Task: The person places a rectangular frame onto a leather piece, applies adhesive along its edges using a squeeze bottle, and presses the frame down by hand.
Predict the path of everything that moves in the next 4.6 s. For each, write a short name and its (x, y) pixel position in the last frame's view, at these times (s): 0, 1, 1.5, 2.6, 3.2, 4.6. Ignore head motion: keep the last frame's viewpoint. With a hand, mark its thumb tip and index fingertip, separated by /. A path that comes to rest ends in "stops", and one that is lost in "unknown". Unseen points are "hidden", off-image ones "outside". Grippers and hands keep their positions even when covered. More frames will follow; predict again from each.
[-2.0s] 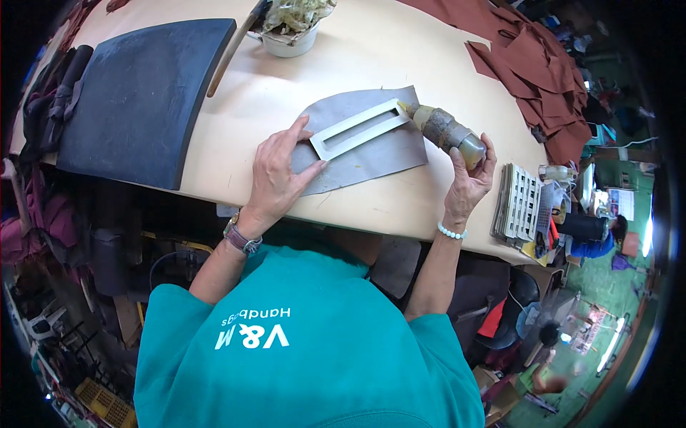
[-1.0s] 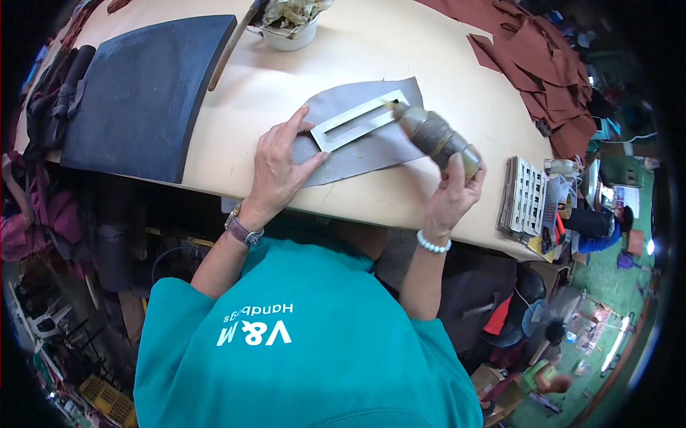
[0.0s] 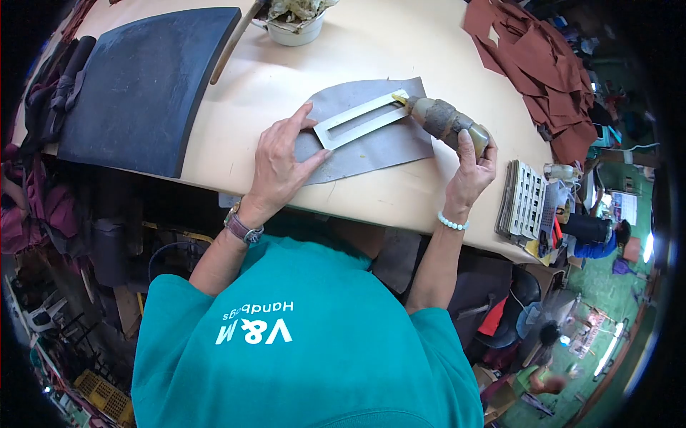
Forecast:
glue squeeze bottle: (447, 124) (461, 144) (452, 146) (454, 119) (459, 125) (459, 125)
white rectangular slotted frame: (363, 120) (363, 120) (363, 120) (363, 120) (374, 112) (545, 163)
left hand: (323, 155)/(311, 102) (324, 154)/(307, 101) (325, 153)/(309, 100) (316, 146)/(309, 101) (319, 150)/(311, 105) (316, 142)/(308, 105)
right hand: (463, 132)/(477, 126) (479, 161)/(485, 158) (468, 160)/(478, 156) (461, 134)/(476, 134) (422, 103)/(426, 100) (570, 171)/(567, 171)

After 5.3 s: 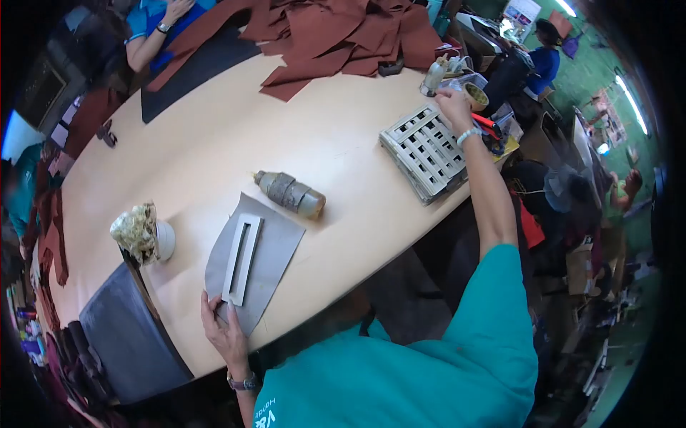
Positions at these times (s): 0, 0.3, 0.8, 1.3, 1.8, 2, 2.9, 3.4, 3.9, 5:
glue squeeze bottle: (289, 194) (289, 194) (286, 198) (274, 210) (268, 229) (257, 268) (302, 210) (277, 286) (297, 220) (305, 221)
white rectangular slotted frame: (241, 259) (241, 259) (241, 259) (241, 259) (241, 259) (241, 259) (241, 259) (241, 259) (241, 259) (280, 270)
right hand: (433, 99)/(432, 95) (303, 199)/(316, 168) (305, 201)/(316, 171) (284, 212)/(297, 181) (278, 233)/(286, 201) (269, 272)/(272, 239) (317, 209)/(327, 192) (293, 285)/(297, 256) (313, 231)/(328, 218) (255, 234)/(260, 225)

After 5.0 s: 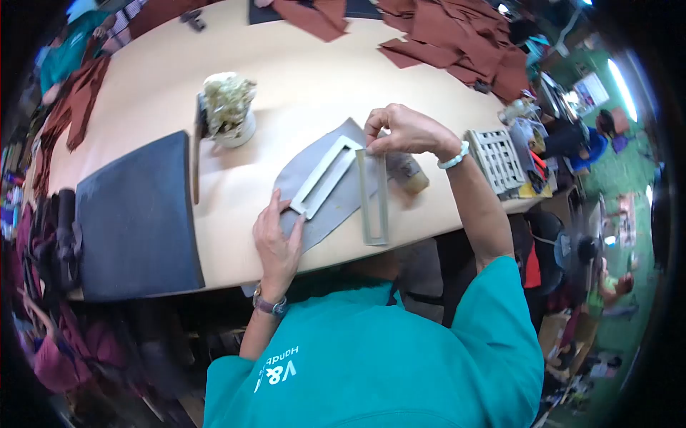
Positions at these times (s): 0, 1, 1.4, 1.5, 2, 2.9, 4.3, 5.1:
glue squeeze bottle: (405, 170) (405, 170) (405, 170) (405, 170) (405, 155) (391, 143) (404, 161) (401, 173)
white rectangular slotted frame: (373, 197) (499, 156) (502, 155) hidden hidden hidden hidden hidden
right hand: (375, 152)/(378, 148) (522, 148)/(519, 145) (528, 139)/(524, 143) (518, 142)/(511, 147) (407, 174)/(423, 154) (399, 146)/(415, 132) (414, 164)/(424, 155) (413, 191)/(424, 182)

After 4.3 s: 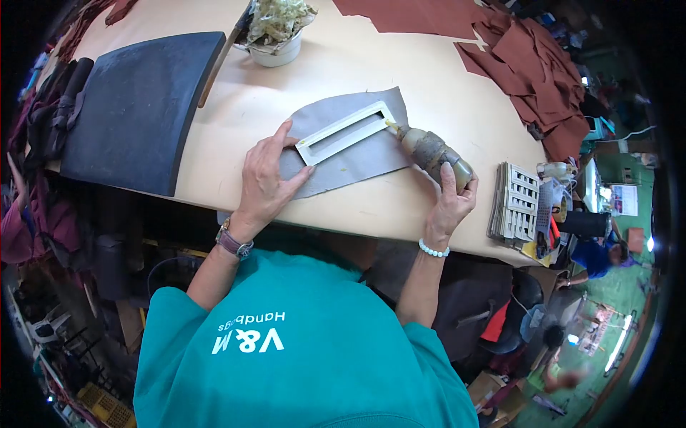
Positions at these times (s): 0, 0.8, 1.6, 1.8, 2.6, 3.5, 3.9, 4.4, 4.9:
glue squeeze bottle: (434, 156) (425, 167) (441, 173) (441, 173) (441, 173) (441, 173) (441, 173) (453, 156) (431, 137)
white rectangular slotted frame: (345, 133) (345, 133) (343, 132) (351, 126) (395, 117) (519, 231) hidden hidden hidden
left hand: (305, 170)/(289, 118) (299, 161)/(288, 119) (299, 162)/(293, 122) (298, 164)/(292, 123) (298, 162)/(291, 124) (296, 159)/(290, 123) (294, 157)/(288, 123) (310, 171)/(293, 122) (306, 172)/(290, 122)
right hand: (444, 165)/(456, 161) (430, 190)/(444, 187) (384, 117)/(397, 120) (398, 112)/(404, 109) (464, 115)/(456, 107) (544, 238)/(543, 240) (526, 216)/(533, 210) (452, 180)/(478, 169) (439, 147)/(466, 142)

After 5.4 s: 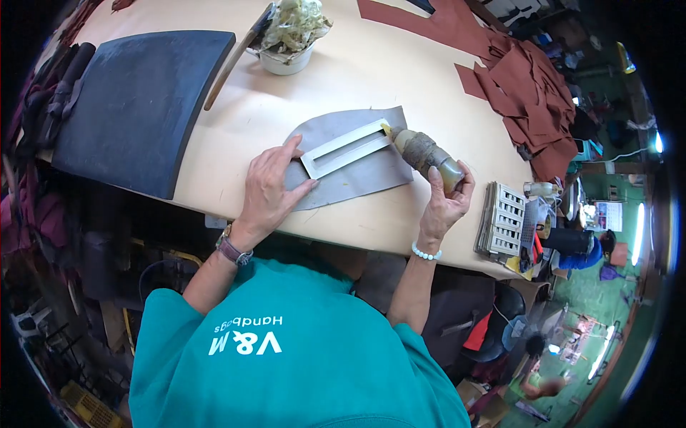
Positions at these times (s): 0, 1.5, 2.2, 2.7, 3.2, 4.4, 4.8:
glue squeeze bottle: (427, 157) (388, 195) (419, 198) (435, 205) stops
white rectangular slotted frame: (347, 148) (347, 148) (347, 148) (348, 148) (350, 142) (522, 226) hidden
left hand: (309, 184)/(300, 133) (312, 174)/(299, 133) (303, 176)/(298, 133) (306, 177)/(300, 134) (304, 177)/(301, 135) (300, 172)/(296, 137) (304, 176)/(296, 137)
right hand: (430, 169)/(457, 161) (399, 209)/(421, 197) (441, 215)/(451, 208) (397, 141)/(396, 135) (399, 128)/(398, 124) (519, 255)/(522, 254) (469, 227)/(482, 216)

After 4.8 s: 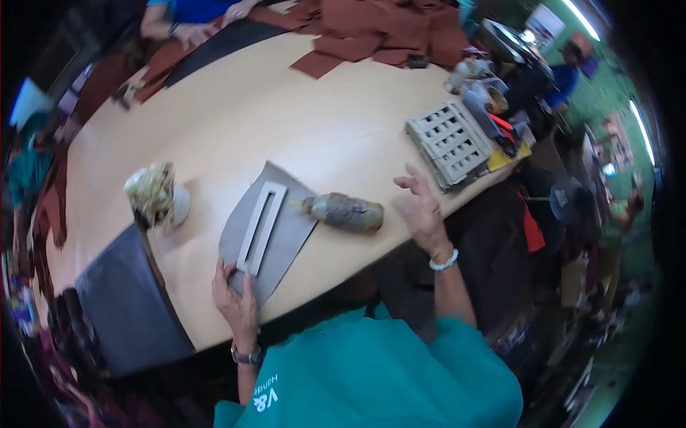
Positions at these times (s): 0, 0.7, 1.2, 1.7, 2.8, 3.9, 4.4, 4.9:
glue squeeze bottle: (345, 212) (317, 179) (308, 179) (287, 235) (324, 207) (341, 209) stops
right hand: (401, 194)/(408, 170) (333, 181)/(345, 153) (317, 185)/(330, 152) (298, 245)/(303, 209) (334, 216)/(344, 188) (279, 191)/(280, 184) (277, 189)/(281, 189) (268, 183)/(268, 181)

